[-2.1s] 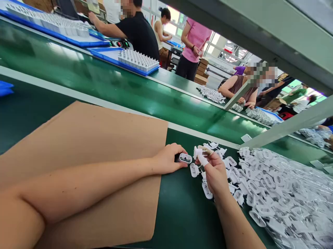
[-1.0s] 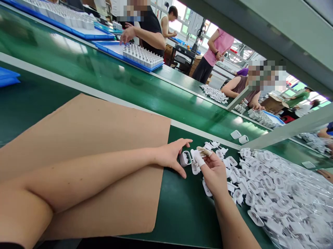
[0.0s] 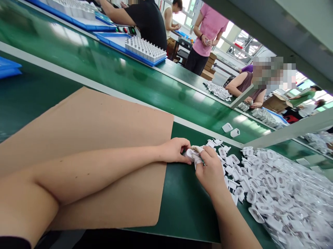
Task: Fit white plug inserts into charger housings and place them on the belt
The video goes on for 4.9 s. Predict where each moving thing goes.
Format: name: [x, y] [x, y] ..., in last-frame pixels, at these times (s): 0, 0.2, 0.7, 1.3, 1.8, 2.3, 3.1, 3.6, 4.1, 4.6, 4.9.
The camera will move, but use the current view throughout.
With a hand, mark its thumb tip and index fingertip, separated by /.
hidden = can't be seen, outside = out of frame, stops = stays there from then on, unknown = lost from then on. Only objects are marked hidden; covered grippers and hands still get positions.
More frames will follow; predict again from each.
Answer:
white charger housing: [188, 154] [189, 154] [187, 153] [199, 161] [198, 108] [128, 82] stops
white plug insert: [193, 154] [193, 155] [191, 153] [206, 164] [200, 104] [127, 75] stops
white charger housing: [227, 128] [227, 128] [227, 128] [227, 128] [227, 128] [209, 116] [185, 156] [183, 154] stops
white plug insert: hidden hidden hidden hidden hidden [206, 151] [189, 154] [188, 153] stops
left hand: [192, 165]/[186, 153] [193, 165]/[186, 154] [193, 165]/[187, 154] [193, 163]/[190, 153] [187, 112]/[184, 104] [203, 119]/[201, 112] [185, 162]/[187, 160] [186, 162]/[186, 160] [186, 162]/[183, 161] stops
right hand: [202, 159]/[193, 157] [201, 160]/[193, 159] [201, 159]/[193, 157] [201, 154]/[196, 147] [207, 158]/[198, 150] [212, 148]/[213, 149] [198, 157]/[193, 148] [196, 154]/[188, 147] [195, 156]/[186, 150] stops

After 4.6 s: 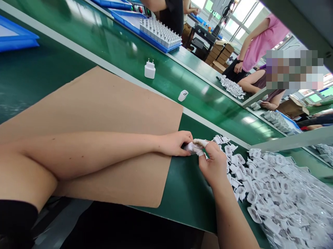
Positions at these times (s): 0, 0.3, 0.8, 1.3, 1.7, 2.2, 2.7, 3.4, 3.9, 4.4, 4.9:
white charger housing: [188, 147] [191, 149] [209, 103] [68, 11] stops
white plug insert: [193, 147] [197, 151] [211, 99] outside stops
white charger housing: [183, 95] [183, 95] [183, 95] [194, 108] [204, 119] [205, 159] [192, 149] [181, 150] [180, 150] [209, 161] [188, 98]
white plug insert: hidden hidden hidden [214, 163] [228, 164] [219, 158] [208, 147] [190, 150] [189, 149] [204, 155] [188, 94]
left hand: [191, 155]/[188, 153] [194, 156]/[188, 154] [197, 107]/[195, 103] unknown
right hand: [203, 150]/[193, 143] [201, 150]/[193, 143] [206, 163]/[202, 155] [202, 157]/[205, 145] [208, 155]/[211, 142] [200, 157]/[208, 140] [203, 154]/[207, 146] [199, 150]/[196, 143] [199, 151]/[193, 145] [201, 148]/[208, 134] [218, 154]/[214, 139]

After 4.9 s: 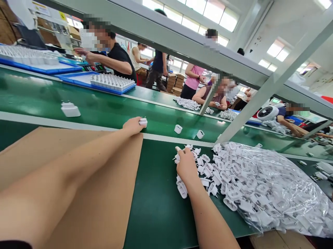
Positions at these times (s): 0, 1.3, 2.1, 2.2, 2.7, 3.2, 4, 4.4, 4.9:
white charger housing: [143, 123] [75, 115] stops
white plug insert: [144, 120] [72, 110] stops
white charger housing: [178, 129] [140, 166] [111, 166] [112, 167] [139, 123] [62, 116] stops
white plug insert: hidden [145, 160] [133, 163] [132, 164] [137, 120] [59, 110] stops
white charger housing: [200, 134] [200, 134] [200, 134] [200, 134] [200, 134] [156, 127] [153, 161] [149, 162] [145, 162]
white plug insert: hidden hidden hidden hidden hidden [179, 147] [145, 160] [140, 160] [137, 160]
left hand: [146, 126]/[142, 121] [156, 172]/[161, 156] [157, 169]/[152, 167] [157, 170]/[153, 167] [150, 128]/[149, 124] [155, 131]/[162, 124] [162, 168]/[159, 165] stops
right hand: [182, 161]/[176, 149] [165, 156]/[168, 150] [164, 163]/[155, 163] [163, 164]/[156, 163] [184, 155]/[183, 147] [183, 149]/[181, 145] [170, 161]/[160, 154] [169, 160]/[159, 156] [168, 160]/[158, 158]

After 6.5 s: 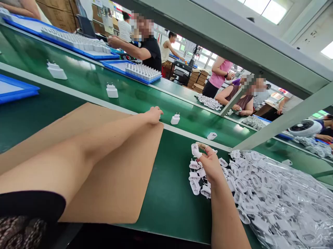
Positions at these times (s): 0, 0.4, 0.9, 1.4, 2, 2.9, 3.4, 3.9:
white charger housing: [180, 145] [169, 152] [161, 149] [150, 146] [156, 151] [120, 110] [105, 93] [105, 93]
white plug insert: [195, 149] [188, 149] [177, 152] [171, 153] [172, 153] [135, 118] [104, 88] [104, 88]
white charger housing: [212, 136] [212, 136] [212, 136] [212, 136] [212, 136] [212, 136] [177, 149] [168, 155]
white plug insert: hidden hidden hidden hidden hidden [197, 155] [190, 151] [176, 150]
left hand: [163, 120]/[163, 115] [181, 160]/[172, 152] [179, 165]/[174, 156] [178, 166]/[171, 158] [178, 165]/[171, 158] [170, 117]/[168, 105] [180, 151]/[179, 148] [176, 167]/[178, 159]
right hand: [193, 151]/[195, 143] [190, 152]/[190, 144] [184, 156]/[180, 146] [183, 158]/[174, 150] [181, 159]/[176, 153] [200, 159]/[197, 154] [193, 150]/[191, 145] [181, 153]/[185, 149]

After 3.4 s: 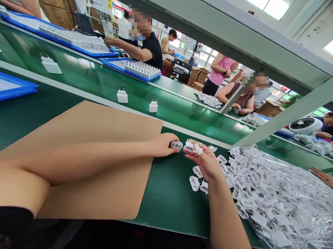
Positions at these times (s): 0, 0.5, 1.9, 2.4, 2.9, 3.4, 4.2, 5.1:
white charger housing: [176, 145] [168, 151] [161, 149] [161, 149] [165, 152] [179, 130] [161, 111] [161, 111]
white plug insert: [189, 147] [174, 146] [166, 150] [164, 148] [169, 152] [182, 128] [161, 107] [161, 107]
white charger housing: hidden hidden [212, 132] [212, 132] [212, 132] [212, 132] [212, 132] [182, 154]
left hand: [179, 149]/[178, 145] [175, 164]/[178, 156] [176, 163]/[175, 160] [176, 163]/[173, 160] [177, 162]/[174, 161] [180, 135]/[180, 130] [194, 132]/[208, 127] [183, 162]/[182, 153]
right hand: [192, 147]/[190, 141] [180, 150]/[184, 146] [186, 158]/[176, 152] [185, 156]/[177, 151] [183, 158]/[177, 154] [208, 154]/[208, 148] [191, 155]/[191, 149] [192, 147]/[192, 145]

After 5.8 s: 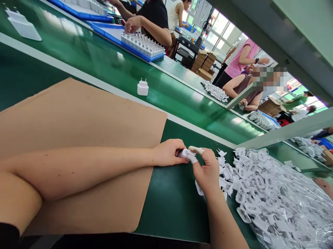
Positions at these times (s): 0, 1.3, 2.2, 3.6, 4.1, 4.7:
white charger housing: [183, 154] [189, 113] [129, 73] stops
white plug insert: [188, 154] [192, 110] [128, 66] stops
white plug insert: hidden hidden [199, 156] [199, 149] [199, 152] [197, 156]
left hand: [189, 162]/[183, 158] [184, 115]/[181, 111] [191, 155]/[197, 148] unknown
right hand: [195, 156]/[190, 148] [201, 167]/[210, 154] [200, 155]/[199, 148] [200, 154]/[202, 147] unknown

